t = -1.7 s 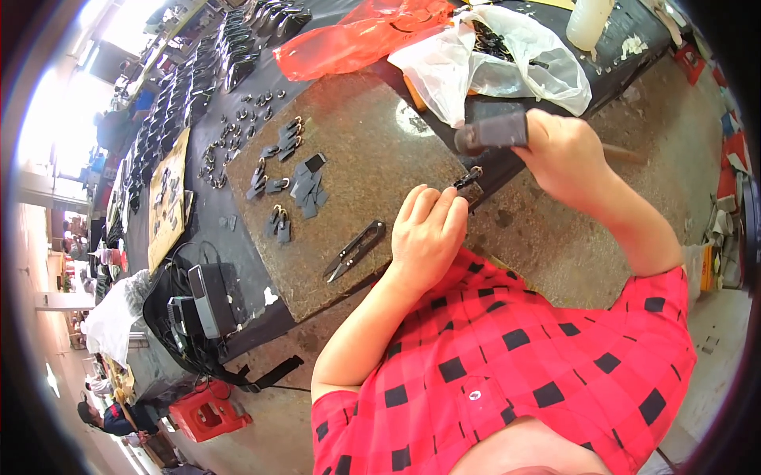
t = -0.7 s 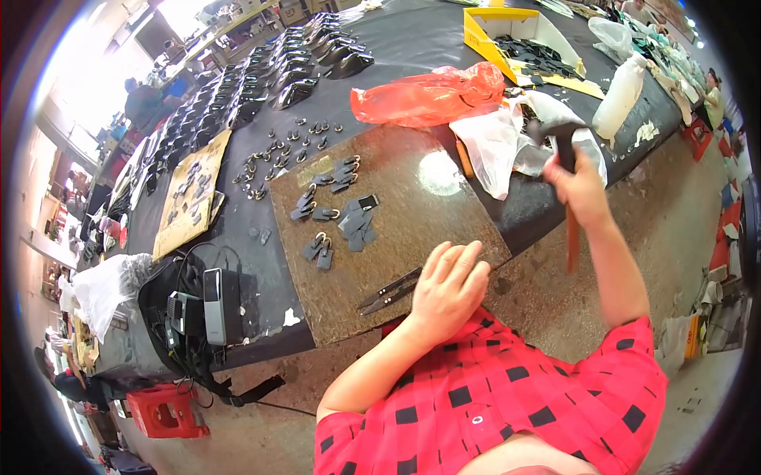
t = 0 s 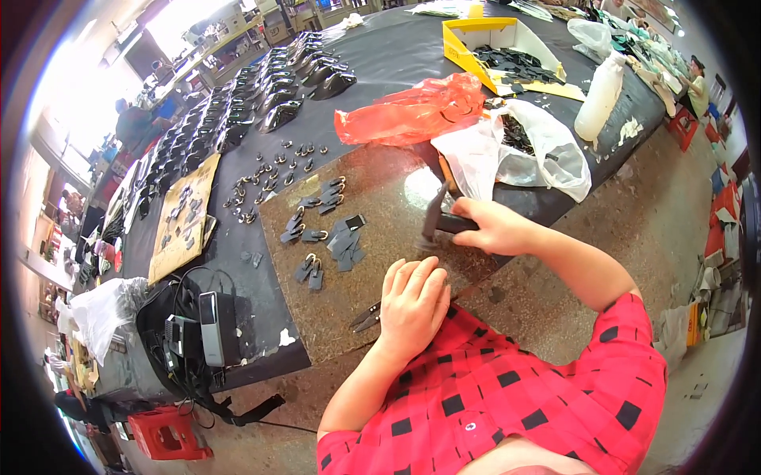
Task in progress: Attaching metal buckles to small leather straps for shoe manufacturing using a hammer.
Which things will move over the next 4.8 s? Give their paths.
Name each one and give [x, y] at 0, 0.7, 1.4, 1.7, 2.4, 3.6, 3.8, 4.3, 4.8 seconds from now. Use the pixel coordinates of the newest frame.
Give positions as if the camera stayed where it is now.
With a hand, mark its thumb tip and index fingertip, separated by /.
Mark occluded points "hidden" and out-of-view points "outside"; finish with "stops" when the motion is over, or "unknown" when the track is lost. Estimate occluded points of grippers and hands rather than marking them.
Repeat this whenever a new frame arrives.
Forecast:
hammer with wooden handle: [479, 228] [474, 243] stops
white plastic bag of buckled straps: [511, 147] [516, 145] [514, 144] [510, 144] [495, 136] [512, 143] stops
black leather strap with metal buckle: [332, 199] [332, 199] [332, 199] [332, 199] [332, 199] [332, 199] [337, 193] [348, 193] [361, 236]
left hand: [443, 290]/[440, 274] [450, 292]/[451, 280] [501, 178]/[502, 167] [491, 180]/[483, 175] [484, 170]/[466, 174] [387, 319]/[380, 309] [369, 323]/[362, 315] [378, 301]/[371, 292] [357, 237]/[355, 230]
right hand: [460, 236]/[457, 210] [533, 166]/[528, 158] [543, 200]/[537, 195] [527, 151]/[522, 137] [511, 111]/[510, 99] [353, 199]/[353, 193] [346, 192]/[342, 184] [362, 198]/[348, 180] [376, 237]/[344, 217]

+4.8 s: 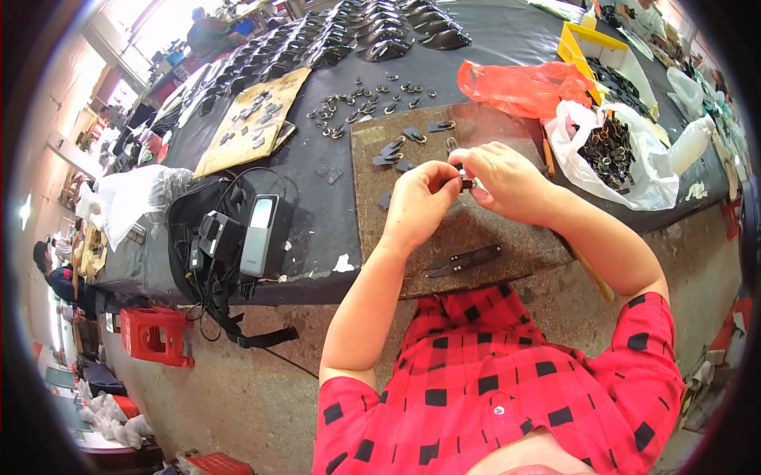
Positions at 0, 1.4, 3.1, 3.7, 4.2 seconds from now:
hammer with wooden handle: [573, 251] [573, 251] [573, 251] [559, 199] [633, 243]
black leather strap with metal buckle: [465, 182] [519, 287] [544, 271] [557, 240] [556, 238]
left hand: [459, 182]/[457, 175] [511, 291]/[514, 286] [542, 276]/[548, 260] [548, 245]/[556, 226] [552, 242]/[559, 221]
right hand: [476, 188]/[457, 157] [526, 276]/[527, 266] [553, 267]/[558, 257] [527, 194]/[533, 175] [610, 245]/[612, 227]

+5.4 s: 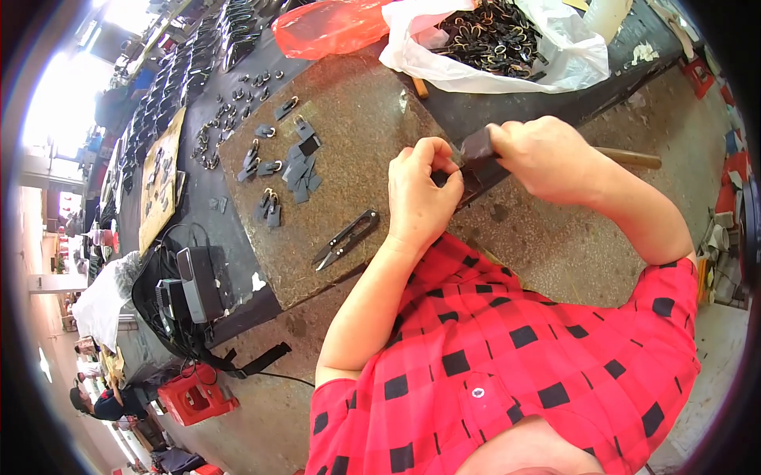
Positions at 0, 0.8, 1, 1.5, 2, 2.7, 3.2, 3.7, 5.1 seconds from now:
hammer with wooden handle: [541, 152] [541, 142] [543, 152] [538, 152] [538, 148] [535, 147] [535, 154] [540, 164] [556, 198]
black leather strap with metal buckle: [445, 176] [442, 179] [442, 178] [439, 179] [436, 195] hidden hidden [454, 177] [467, 177]
left hand: [452, 177]/[447, 156] [449, 176]/[443, 158] [447, 175]/[442, 159] [447, 177]/[441, 160] [433, 203]/[437, 179] [442, 220]/[452, 198] [443, 215]/[452, 196] [446, 186]/[452, 165] [451, 232]/[467, 190]
right hand: [514, 161]/[501, 142] [503, 158]/[493, 141] [500, 159]/[491, 139] [503, 170]/[495, 154] [496, 171]/[487, 159] [494, 164]/[484, 149] [490, 167]/[482, 155] [503, 172]/[496, 156] [515, 206]/[515, 192]

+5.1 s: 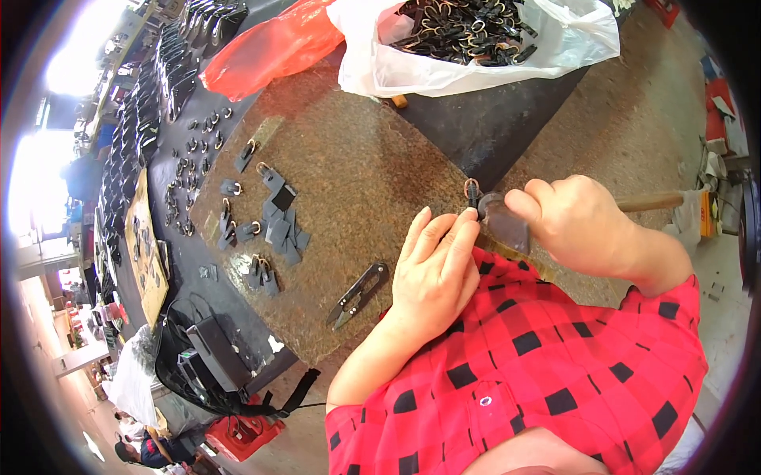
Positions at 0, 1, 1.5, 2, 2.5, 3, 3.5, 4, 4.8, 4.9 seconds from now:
hammer with wooden handle: [577, 210] [560, 171] [547, 181] [542, 175] [545, 172] [549, 182] [541, 153] [452, 138] [458, 138] [458, 138]
black leather strap with metal buckle: [472, 196] [455, 202] [446, 208] [446, 205] [448, 204] [446, 206] [451, 203] [429, 253] hidden hidden
left hand: [465, 259]/[476, 215] [450, 212]/[441, 204] [453, 211]/[439, 209] [450, 209]/[440, 212] [448, 210]/[440, 213] [449, 207]/[440, 212] [443, 212]/[433, 212] [420, 268]/[403, 249] [268, 279]/[260, 282] [277, 272]/[266, 276]
right hand: [531, 221]/[529, 207] [527, 188]/[529, 166] [513, 186]/[514, 175] [511, 183]/[505, 169] [507, 184]/[505, 171] [511, 192]/[504, 181] [498, 165]/[492, 139] [413, 169]/[407, 141] outside [467, 37]/[456, 18]

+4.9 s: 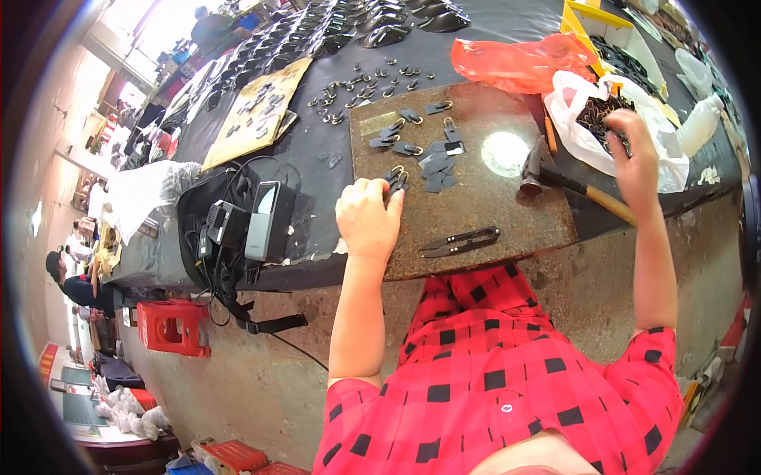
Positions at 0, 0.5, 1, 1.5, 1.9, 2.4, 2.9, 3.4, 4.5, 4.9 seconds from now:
black leather strap with metal buckle: [391, 179] [450, 206] [473, 231] [497, 246] [501, 263] [499, 268] [489, 271] [506, 277] [561, 211] [564, 213]
left hand: [398, 194]/[385, 191] [441, 219]/[434, 212] [469, 236]/[460, 212] [488, 257]/[489, 248] [496, 274]/[504, 274] [493, 284]/[493, 269] [487, 268]/[483, 257] [501, 280]/[491, 260] [556, 216]/[560, 200] [562, 215]/[569, 203]
right hand: [612, 133]/[613, 120] [482, 206]/[479, 192] [479, 232]/[476, 223] [499, 242]/[503, 232] [505, 253]/[504, 241] [509, 252]/[503, 238] [498, 261]/[497, 248] [508, 280]/[509, 261] [563, 216]/[565, 209] [564, 213]/[566, 208]

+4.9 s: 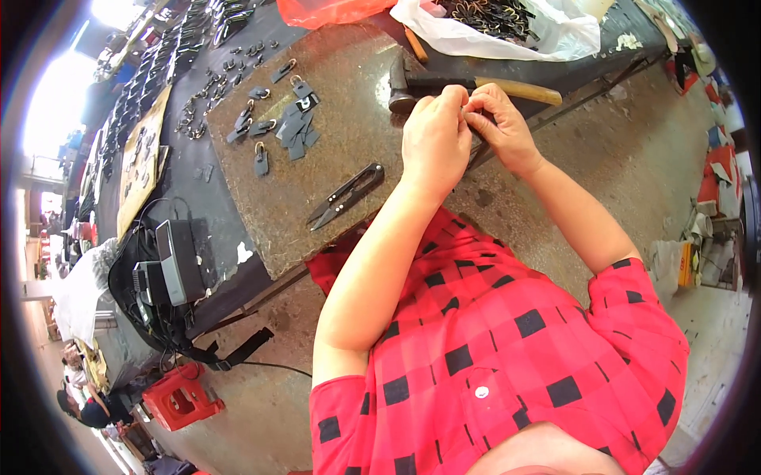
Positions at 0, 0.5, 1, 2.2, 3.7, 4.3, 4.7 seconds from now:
hammer with wooden handle: [466, 84] [466, 84] [479, 85] [535, 112] [546, 122] [542, 128] [541, 108]
black leather strap with metal buckle: [462, 120] [468, 123] [474, 125] [448, 140] [457, 141] hidden hidden
left hand: [461, 122]/[463, 105] [471, 121]/[473, 106] [461, 138]/[459, 118] [452, 138]/[445, 113] [460, 187]/[463, 162] stops
right hand: [465, 119]/[465, 113] [480, 105]/[479, 98] [461, 95]/[456, 72] [524, 120]/[517, 105] [519, 129]/[516, 115] [519, 134]/[516, 121] [515, 115]/[512, 102]

